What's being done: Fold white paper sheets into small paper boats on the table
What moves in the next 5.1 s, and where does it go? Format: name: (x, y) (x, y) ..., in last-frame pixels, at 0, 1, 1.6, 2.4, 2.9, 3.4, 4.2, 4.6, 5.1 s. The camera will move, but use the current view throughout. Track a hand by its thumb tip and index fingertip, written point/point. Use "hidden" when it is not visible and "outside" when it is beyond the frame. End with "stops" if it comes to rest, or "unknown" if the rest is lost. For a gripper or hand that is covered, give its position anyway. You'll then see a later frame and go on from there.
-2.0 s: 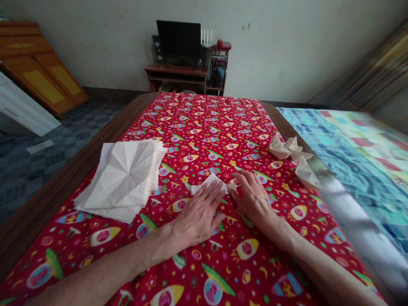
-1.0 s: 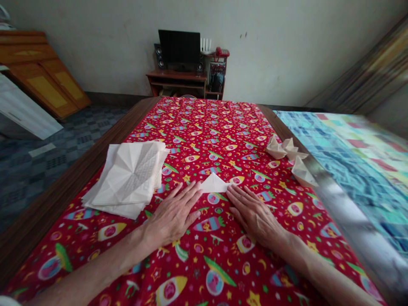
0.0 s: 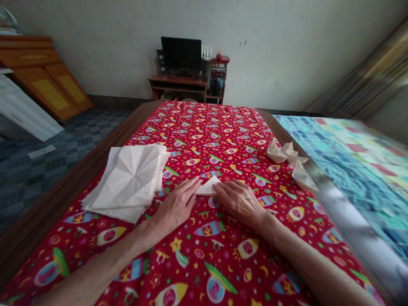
small folded white paper: (212, 187) (208, 179) (213, 188) (214, 194) stops
right hand: (220, 195)/(215, 189) (217, 189)/(216, 187) (224, 187)/(224, 190) (222, 190)/(216, 186) (223, 195)/(217, 190) (226, 197)/(218, 188) (225, 204)/(220, 202) (223, 206)/(217, 206) (224, 207)/(215, 207)

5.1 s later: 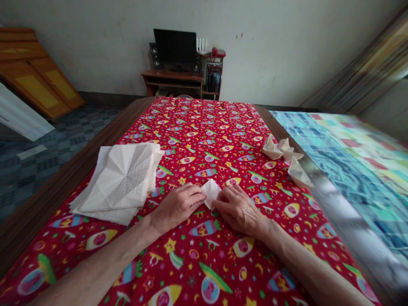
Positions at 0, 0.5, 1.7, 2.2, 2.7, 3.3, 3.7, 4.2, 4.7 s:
left hand: (204, 201)/(208, 200) (203, 201)/(213, 194) (201, 200)/(209, 196) (206, 200)/(205, 198) (202, 189)/(199, 193) (203, 187)/(199, 190) (205, 195)/(211, 185) (208, 207)/(216, 191) (194, 203)/(203, 189)
right hand: (219, 206)/(210, 206) (219, 207)/(213, 207) (214, 209)/(210, 202) (215, 202)/(211, 200) (215, 187)/(217, 193) (216, 185)/(220, 190) (216, 186)/(219, 189) (213, 199)/(207, 193) (237, 208)/(219, 195)

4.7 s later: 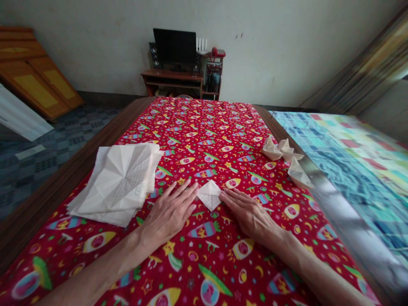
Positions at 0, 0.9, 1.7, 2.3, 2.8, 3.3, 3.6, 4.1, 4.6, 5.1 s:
small folded white paper: (210, 196) (209, 196) (209, 195) (210, 193) (209, 192) (210, 191) (210, 191) (211, 189) stops
left hand: (194, 205)/(202, 190) (211, 183)/(204, 189) (201, 202)/(205, 193) (197, 205)/(207, 205) (194, 204)/(208, 203) (202, 197)/(207, 197) (203, 202)/(210, 191) (203, 199)/(204, 199) (202, 187)/(199, 191) (202, 186)/(197, 190)
right hand: (236, 209)/(219, 196) (213, 186)/(210, 180) (214, 183)/(210, 178) (223, 199)/(216, 198) (221, 203)/(213, 201) (218, 204)/(213, 198) (218, 202)/(213, 198) (219, 200)/(216, 201) (219, 190)/(222, 196) (218, 187)/(223, 193)

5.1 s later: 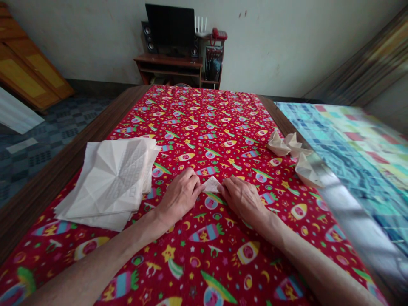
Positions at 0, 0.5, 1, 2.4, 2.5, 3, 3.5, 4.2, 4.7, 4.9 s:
small folded white paper: (212, 185) (214, 183) (213, 184) (206, 179) (205, 181) (209, 185) (210, 185) (207, 192) (211, 198) (211, 198)
left hand: (203, 184)/(198, 189) (211, 203)/(220, 189) (208, 211)/(217, 192) (205, 188)/(200, 165) (208, 188)/(205, 166) (206, 193)/(213, 170) (203, 193)/(212, 172) (199, 190)/(212, 178) (206, 201)/(211, 196) (205, 203)/(211, 198)
right hand: (220, 186)/(226, 192) (221, 186)/(225, 191) (229, 212)/(211, 194) (216, 187)/(216, 189) (214, 189)/(214, 191) (213, 190)/(214, 196) (215, 190)/(216, 192) (215, 191)/(208, 189) (219, 200)/(212, 193) (220, 201)/(214, 196)

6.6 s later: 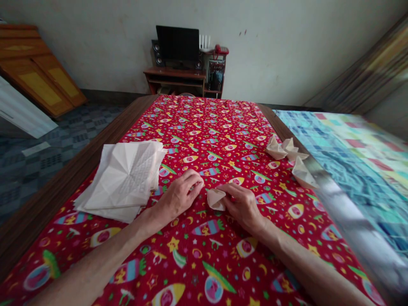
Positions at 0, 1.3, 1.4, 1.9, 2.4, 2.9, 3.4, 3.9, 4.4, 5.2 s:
small folded white paper: (216, 200) (218, 199) (219, 199) (219, 200) (219, 200) (219, 200) (218, 188) (213, 187) stops
left hand: (202, 184)/(204, 188) (212, 208)/(213, 208) (212, 207)/(213, 209) (212, 202)/(209, 204) (216, 199)/(207, 202) (211, 200)/(203, 201) (215, 198)/(205, 199) (205, 187)/(210, 185) (208, 195)/(209, 196) (208, 199)/(209, 198)
right hand: (224, 194)/(216, 191) (229, 200)/(222, 198) (229, 200)/(223, 201) (226, 197)/(225, 200) (222, 197)/(228, 200) (224, 197)/(229, 199) (225, 193)/(227, 198) (217, 198)/(217, 204) (222, 197)/(218, 199) (222, 196)/(217, 197)

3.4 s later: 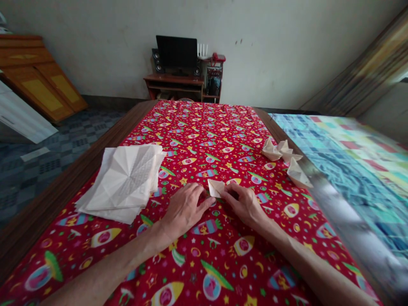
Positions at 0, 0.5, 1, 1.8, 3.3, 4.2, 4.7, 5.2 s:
left hand: (213, 198)/(204, 199) (203, 187)/(208, 186) (207, 195)/(207, 196) (206, 199)/(207, 198) (207, 192)/(199, 193) (204, 190)/(199, 189) (213, 186)/(211, 191) (216, 184)/(217, 185)
right hand: (223, 193)/(225, 198) (215, 198)/(216, 204) (219, 197)/(216, 199) (220, 196)/(215, 197) (214, 192)/(222, 194) (220, 192)/(222, 191) (221, 193)/(222, 195) (224, 188)/(220, 189)

